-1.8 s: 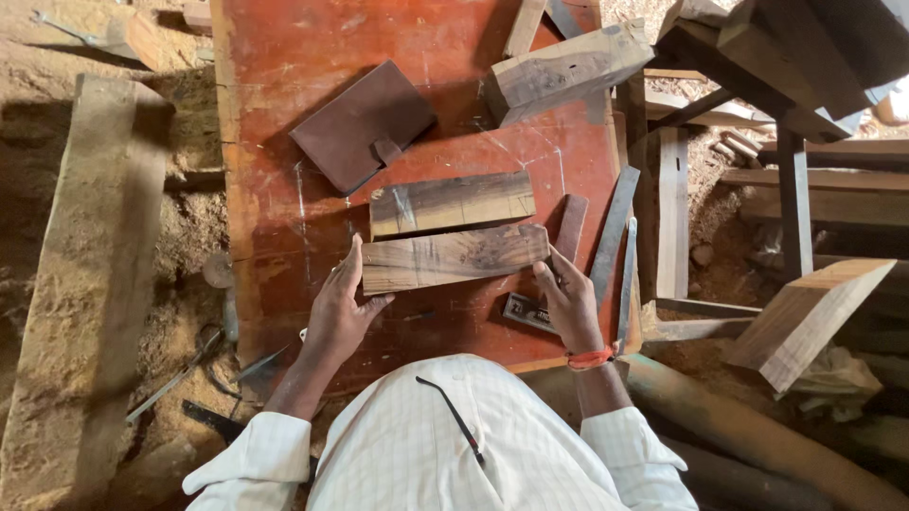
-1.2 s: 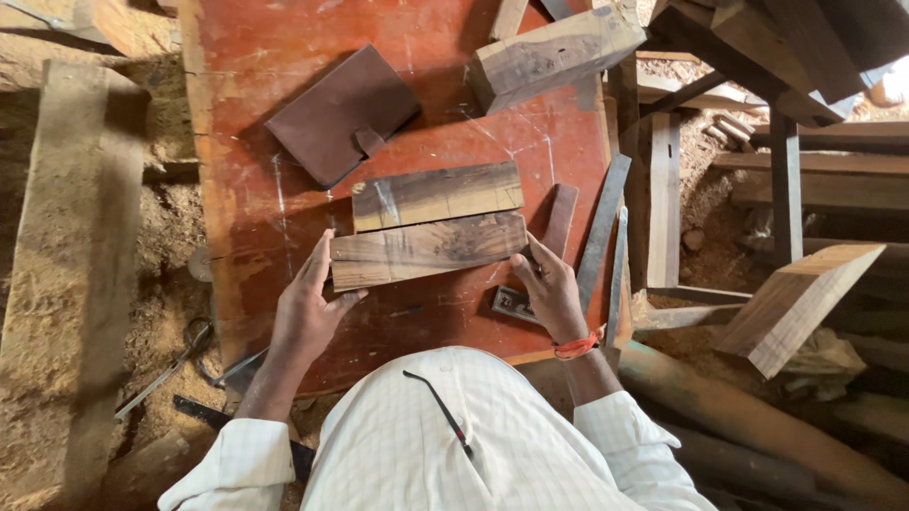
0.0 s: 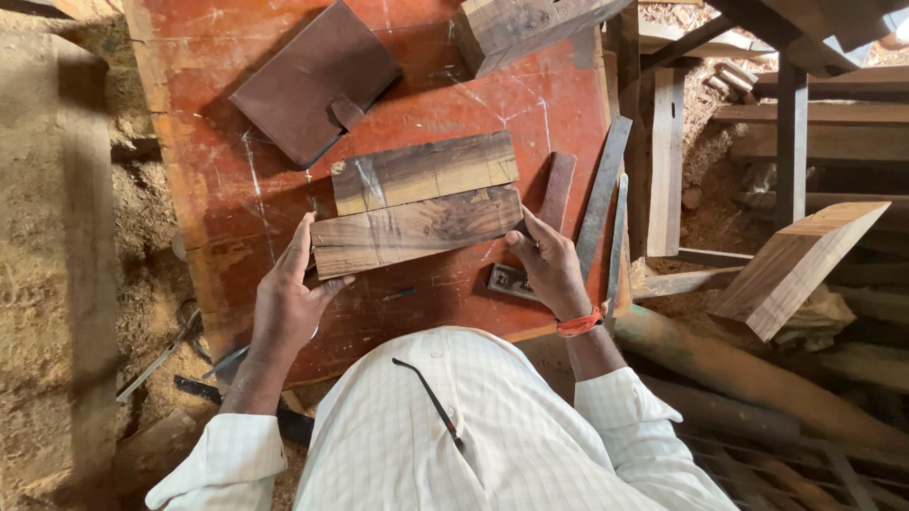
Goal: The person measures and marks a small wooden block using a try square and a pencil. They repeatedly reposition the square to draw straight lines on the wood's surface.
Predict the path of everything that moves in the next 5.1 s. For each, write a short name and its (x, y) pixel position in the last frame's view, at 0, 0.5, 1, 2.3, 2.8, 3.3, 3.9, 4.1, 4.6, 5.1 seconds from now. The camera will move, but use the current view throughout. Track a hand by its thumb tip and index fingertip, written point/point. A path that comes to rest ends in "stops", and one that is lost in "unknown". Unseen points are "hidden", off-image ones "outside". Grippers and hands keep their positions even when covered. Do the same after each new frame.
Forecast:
metal try square: (594, 216) (594, 216) (594, 216) (594, 216) (594, 216) (594, 216) (594, 216) (593, 197) (584, 258) (473, 179)
reddish-brown flat sanding stick: (555, 199) (555, 199) (555, 199) (555, 199) (555, 199) (555, 199) (555, 199) (551, 204) (613, 168) (592, 159)
left hand: (352, 278)/(307, 210) (350, 279)/(307, 213) (471, 300)/(472, 230) (244, 277)/(242, 272) (369, 317)/(374, 298) (354, 307)/(350, 278) (490, 315)/(505, 271) (508, 300)/(510, 269) (522, 352)/(540, 292) (482, 325)/(454, 276)
right hand: (506, 234)/(517, 197) (505, 235)/(518, 201) (595, 242)/(596, 225) (575, 271)/(566, 259) (397, 314)/(392, 303) (529, 311)/(518, 294) (570, 282)/(579, 270) (527, 246)/(562, 225) (609, 202)/(616, 184) (566, 259)/(547, 220)

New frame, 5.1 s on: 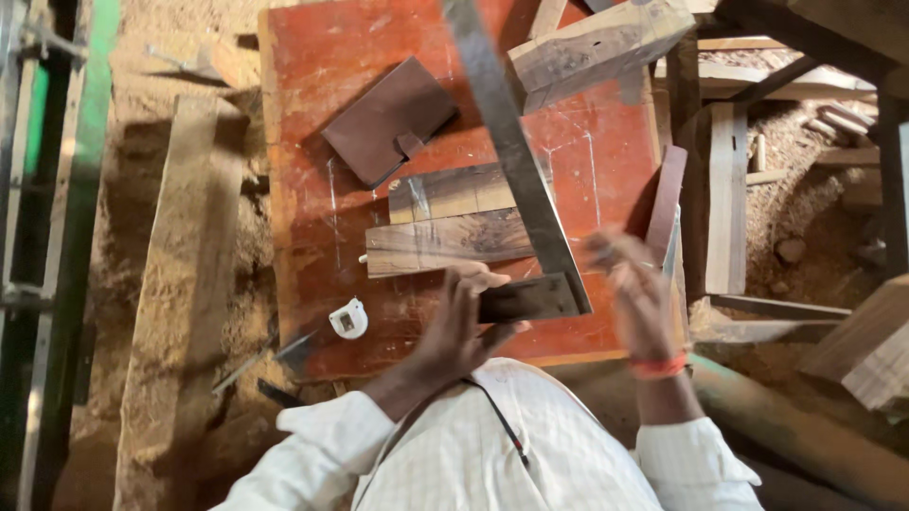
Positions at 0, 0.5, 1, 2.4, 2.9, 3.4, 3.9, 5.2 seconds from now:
brown grained wooden block: (454, 241) (454, 241) (454, 241) (454, 241) (454, 241) (454, 241) (454, 241) (496, 217)
dark and yellow two-tone wooden block: (463, 192) (463, 192) (463, 192) (463, 192) (463, 192) (463, 192) (463, 192) (482, 167)
metal try square: (528, 192) (544, 227) (473, 200) (422, 228) (416, 228) (430, 223) (428, 220) (827, 402)
short blue pencil: hidden (550, 286) (485, 290) (442, 109) (435, 107) (440, 105) (440, 101) hidden
left hand: (529, 327)/(506, 276) (417, 297)/(423, 288) (441, 346)/(468, 312) (436, 325)/(438, 306) (429, 320)/(429, 296) (363, 220)/(358, 199) (392, 131)/(381, 98) (469, 259)/(515, 161)
right hand: (616, 277)/(599, 242) (539, 324)/(550, 296) (498, 306)/(497, 285) (441, 128)/(442, 118) (434, 129)/(436, 120) (439, 126)/(439, 117) (440, 125)/(441, 120) outside

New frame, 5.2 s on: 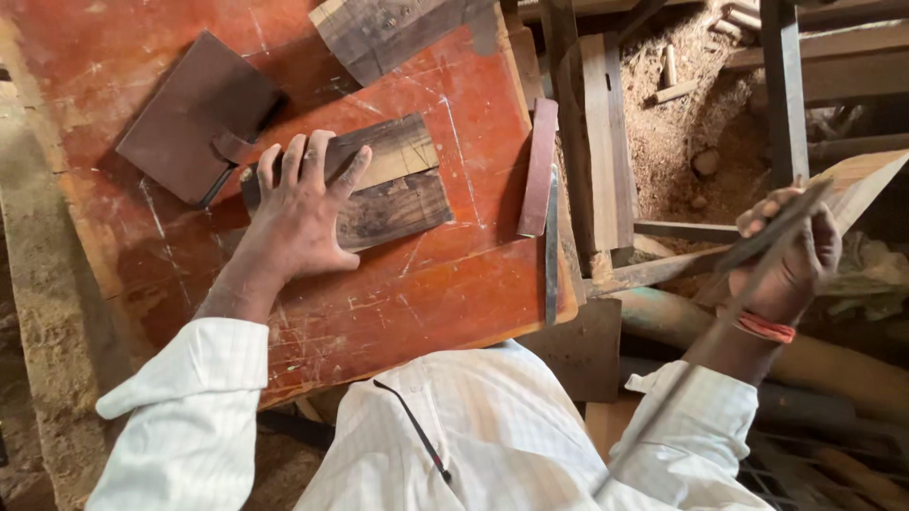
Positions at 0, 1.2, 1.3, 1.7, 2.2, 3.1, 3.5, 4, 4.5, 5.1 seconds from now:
brown grained wooden block: (362, 217) (339, 226) (337, 225) (336, 226) (338, 217) (340, 218) (345, 217) stops
dark and yellow two-tone wooden block: (341, 160) (363, 158) stops
metal try square: (717, 334) (615, 104) (620, 104) (625, 107) (626, 115) (640, 119) (610, 159) (618, 156) (628, 156) (616, 161)
short blue pencil: hidden (726, 133) (733, 134) (739, 134) (741, 143) (762, 143) (726, 156) (738, 164) (744, 171) (734, 169)
left hand: (353, 262)/(370, 150) (405, 228)/(393, 175) (405, 228)/(394, 175) (434, 234)/(388, 172) (406, 150)/(374, 107) (394, 152)/(369, 108) stops
right hand: (806, 218)/(792, 211) (720, 134)/(717, 128) (724, 136)/(717, 129) (731, 135)/(726, 129) (730, 144)/(729, 138) (750, 143)/(751, 138) (721, 161)/(724, 153) (730, 163)/(728, 155) (738, 169)/(737, 163) (728, 174)/(726, 167)

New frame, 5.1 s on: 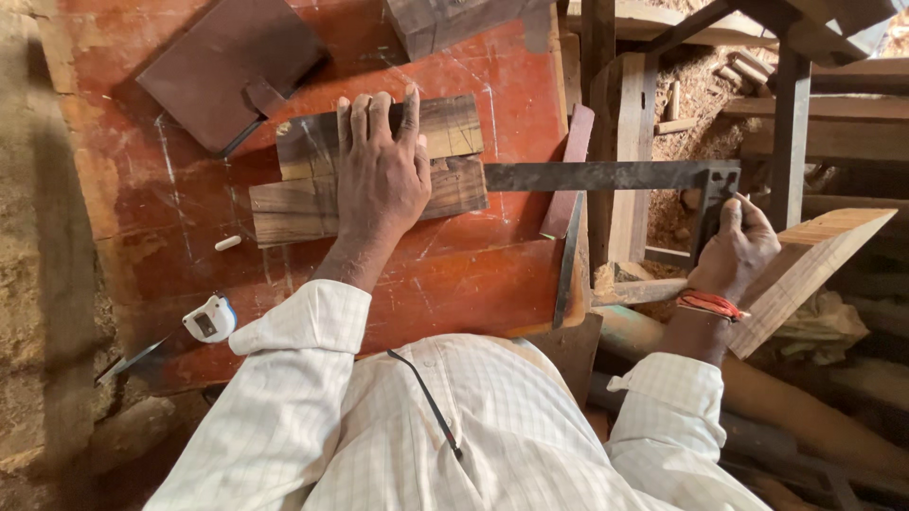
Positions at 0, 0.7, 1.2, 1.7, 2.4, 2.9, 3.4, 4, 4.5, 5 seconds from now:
metal try square: (629, 175) (636, 172) (676, 178) (686, 160) (353, 181) (341, 185) (351, 180) (361, 183) stops
short blue pencil: (741, 199) (745, 204) (785, 225) (636, 157) (352, 26) (341, 35) (341, 33) hidden hidden hidden
left hand: (420, 139)/(409, 85) (420, 139)/(409, 85) (427, 136)/(408, 91) (425, 297)/(433, 276) (379, 306)/(392, 290) (370, 303)/(387, 291) (357, 295)/(368, 284) (337, 28)/outside (359, 24)/outside (41, 139)/outside
right hand: (735, 202)/(734, 195) (737, 204)/(736, 198) (774, 221)/(772, 214) (807, 173)/(806, 160) (359, 55)/(353, 47) (340, 61)/(338, 58) (328, 71)/(337, 58) (344, 72)/(353, 58) (346, 70)/(365, 62) (347, 62)/(343, 57)

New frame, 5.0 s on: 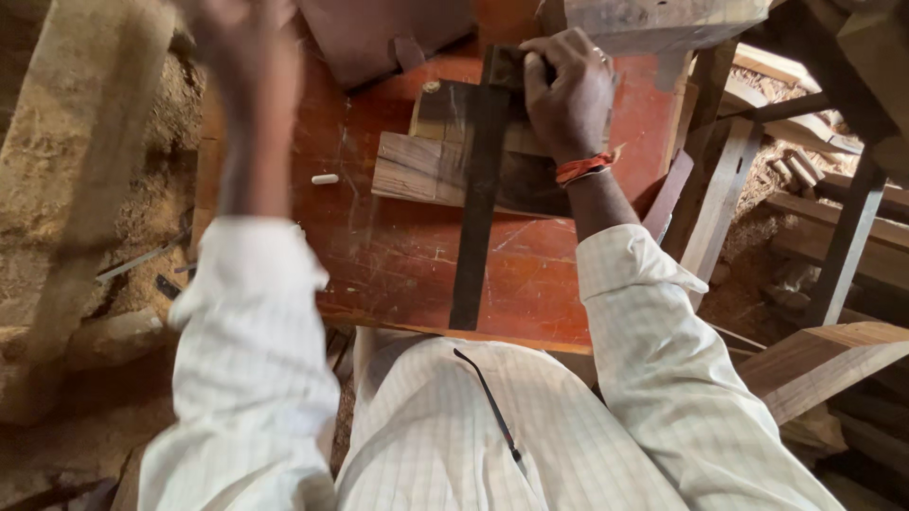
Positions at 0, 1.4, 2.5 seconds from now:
short blue pencil: hidden (318, 184) (453, 77)
left hand: (220, 3)/outside (331, 192)/(324, 178) (465, 76)/(448, 75)
right hand: (529, 56)/(526, 50) (524, 55)/(523, 53) (524, 55)/(537, 66)

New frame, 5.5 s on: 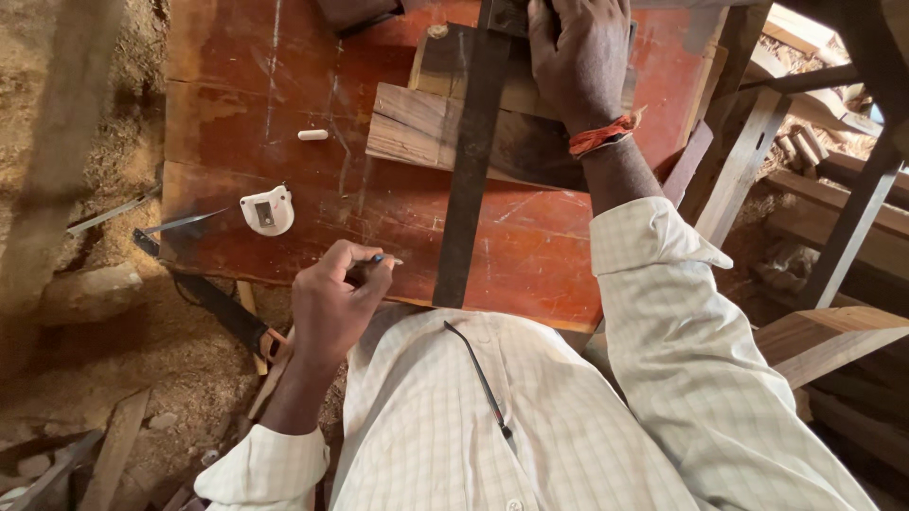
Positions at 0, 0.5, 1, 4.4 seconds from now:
short blue pencil: (382, 260) (353, 244) (354, 242) (474, 54)
left hand: (390, 260)/(375, 255) (357, 244)/(345, 240) (356, 242)/(345, 237) (471, 52)/(460, 52)

